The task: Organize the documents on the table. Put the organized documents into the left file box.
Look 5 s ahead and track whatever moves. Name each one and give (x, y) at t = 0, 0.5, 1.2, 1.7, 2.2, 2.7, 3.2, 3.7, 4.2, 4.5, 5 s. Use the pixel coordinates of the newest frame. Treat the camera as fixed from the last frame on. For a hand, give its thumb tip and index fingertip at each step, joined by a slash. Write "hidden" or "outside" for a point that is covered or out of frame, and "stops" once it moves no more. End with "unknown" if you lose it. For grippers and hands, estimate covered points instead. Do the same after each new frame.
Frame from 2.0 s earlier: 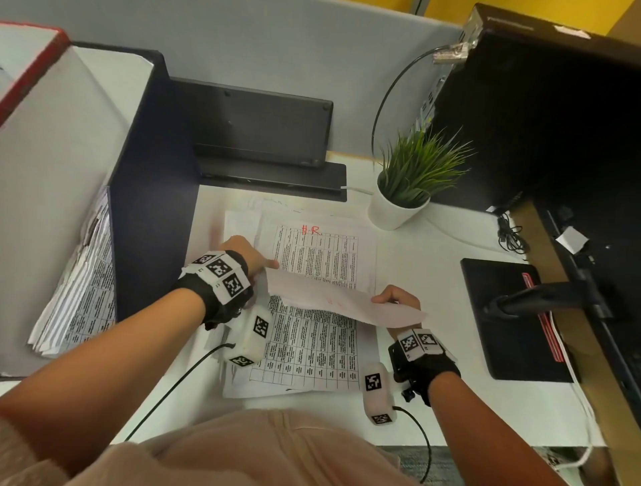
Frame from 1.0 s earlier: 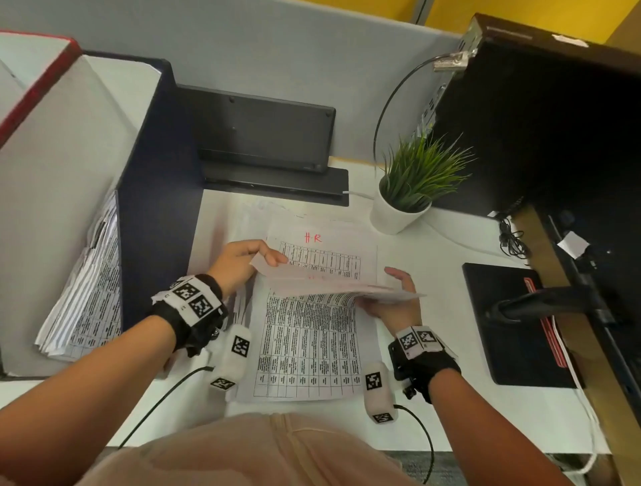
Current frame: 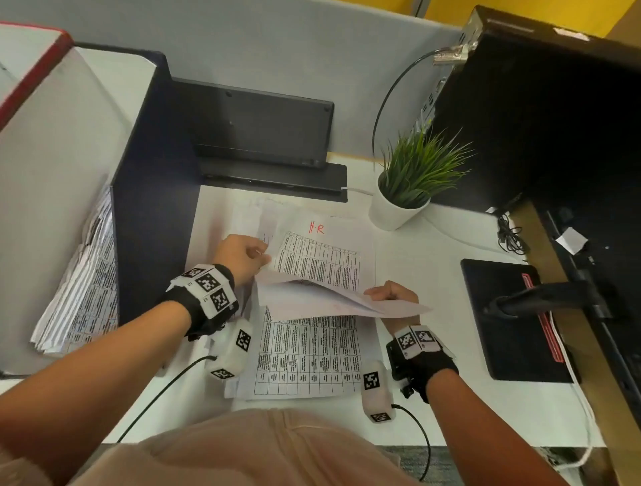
first bunch of printed sheets marked HR: (319, 309) (317, 308) (337, 196) (320, 215) (135, 110) outside outside outside outside outside outside
left hand: (268, 257)/(267, 253) (260, 266)/(270, 264) (285, 202)/(281, 181) (285, 225)/(279, 212) (141, 150)/(138, 139) outside outside outside (5, 269)/(11, 238) outside (251, 200)/(265, 196)
right hand: (374, 300)/(375, 298) (361, 294)/(376, 276) (375, 205)/(393, 188) (344, 240)/(359, 223) (334, 257)/(347, 234) (335, 298)/(360, 272) (333, 309)/(360, 276) (333, 308)/(359, 276) (333, 308)/(359, 275) (335, 309)/(359, 277) (335, 303)/(363, 273)

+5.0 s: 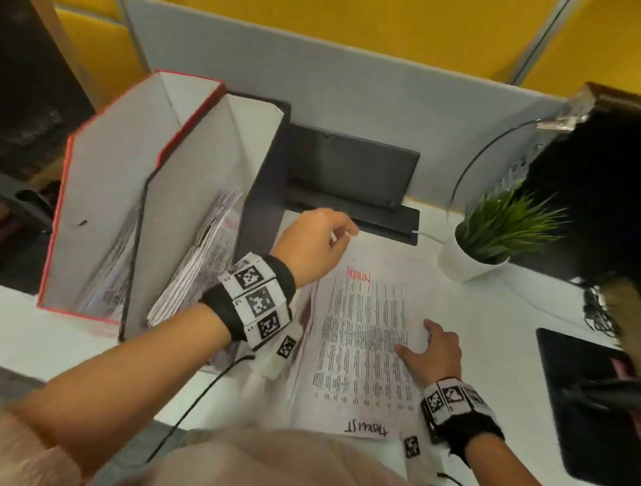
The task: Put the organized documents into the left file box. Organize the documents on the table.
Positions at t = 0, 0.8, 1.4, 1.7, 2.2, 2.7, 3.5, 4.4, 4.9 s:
bunch of printed sheets marked ADMIN and TASKLIST: (359, 341) (359, 341) (372, 337) (372, 347) (376, 344) (376, 340) (377, 348) (377, 342) (377, 352)
left hand: (346, 233)/(358, 231) (334, 280)/(322, 284) (328, 274)/(337, 277) (330, 270)/(322, 281) (334, 283)/(324, 287) (327, 275)/(337, 275) (343, 285)/(321, 284) (333, 284)/(346, 285) (337, 282)/(317, 283)
right hand: (395, 345)/(427, 320) (394, 340)/(423, 313) (403, 330)/(421, 313) (424, 348)/(430, 350) (425, 343)/(436, 348) (414, 335)/(436, 326) (427, 349)/(442, 352) (419, 338)/(427, 328) (427, 350)/(436, 352)

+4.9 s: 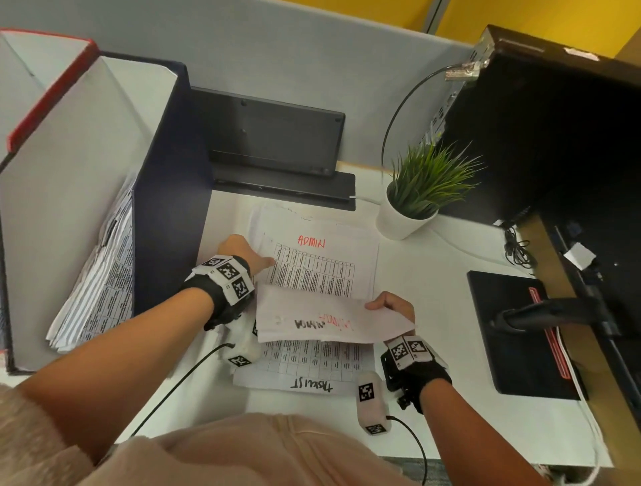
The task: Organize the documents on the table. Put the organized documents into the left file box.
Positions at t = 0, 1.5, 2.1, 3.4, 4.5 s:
bunch of printed sheets marked ADMIN and TASKLIST: (319, 323) (339, 256) (333, 228) (121, 239) (102, 280)
left hand: (274, 259)/(253, 264) (289, 242)/(289, 228) (291, 238)/(287, 225) (113, 243)/(99, 229) (292, 234)/(295, 230)
right hand: (371, 310)/(377, 311) (382, 246)/(391, 236) (356, 243)/(373, 232) (340, 309)/(363, 280) (338, 311)/(367, 281)

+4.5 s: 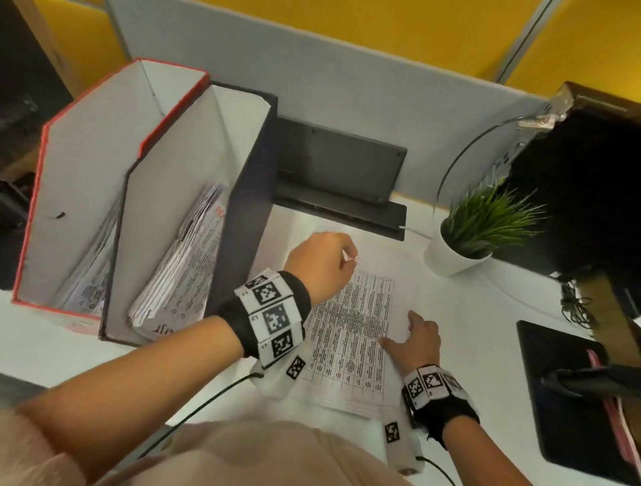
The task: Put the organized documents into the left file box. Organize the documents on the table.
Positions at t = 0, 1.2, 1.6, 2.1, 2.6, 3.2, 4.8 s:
left hand: (352, 254)/(355, 252) (315, 280)/(322, 278) (315, 255)/(306, 273) (315, 270)/(312, 279) (321, 263)/(331, 265) (314, 279)/(315, 282) (314, 273)/(310, 286)
right hand: (379, 337)/(410, 312) (386, 316)/(413, 299) (407, 329)/(405, 333) (408, 335)/(407, 333) (396, 326)/(416, 313) (415, 341)/(420, 340) (410, 332)/(416, 326)

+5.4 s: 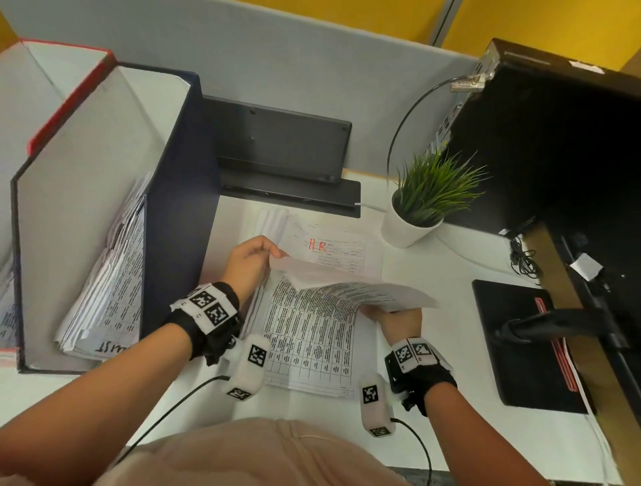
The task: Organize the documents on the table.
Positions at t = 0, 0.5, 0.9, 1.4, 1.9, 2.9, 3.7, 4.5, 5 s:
second bunch of printed sheets marked HR: (319, 316) (320, 321) (320, 322) (320, 316) (322, 319) (324, 317) (335, 284) (347, 228) (327, 194)
left hand: (268, 259)/(280, 258) (284, 270)/(269, 272) (271, 263)/(264, 273) (266, 260)/(276, 261) (275, 261)/(270, 263) (274, 254)/(284, 251) (297, 246)/(296, 243) (302, 235)/(297, 219) (282, 218)/(276, 219)
right hand: (360, 305)/(376, 292) (377, 318)/(383, 319) (377, 313)/(380, 308) (368, 310)/(386, 298) (373, 311)/(374, 317) (380, 308)/(381, 309) (378, 271)/(387, 264) (368, 245)/(384, 236) (353, 234)/(371, 219)

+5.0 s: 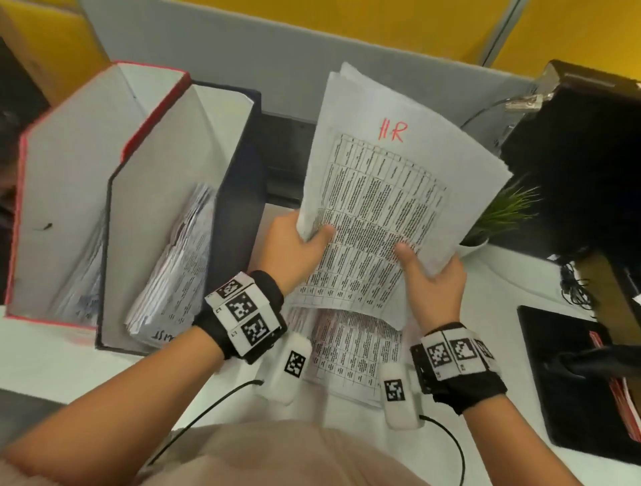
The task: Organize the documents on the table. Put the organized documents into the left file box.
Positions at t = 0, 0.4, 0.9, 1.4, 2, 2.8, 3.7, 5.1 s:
second bunch of printed sheets marked HR: (381, 205) (147, 146) (49, 173) (97, 242) (89, 260) (78, 285) stops
bunch of printed sheets marked ADMIN: (351, 351) (351, 351) (351, 351) (351, 351) (351, 351) (351, 351) (349, 329) (358, 326)
left hand: (331, 226)/(324, 227) (143, 158)/(130, 154) (53, 199)/(33, 187) (111, 245)/(103, 231) (174, 99)/(184, 88) (313, 282)/(299, 288) (308, 272)/(317, 273) (305, 259)/(308, 270)
right hand: (399, 246)/(418, 232) (384, 276)/(396, 263) (377, 327)/(404, 304) (376, 331)/(407, 302) (378, 325)/(404, 298) (370, 331)/(408, 302) (396, 315)/(402, 307) (412, 324)/(428, 330)

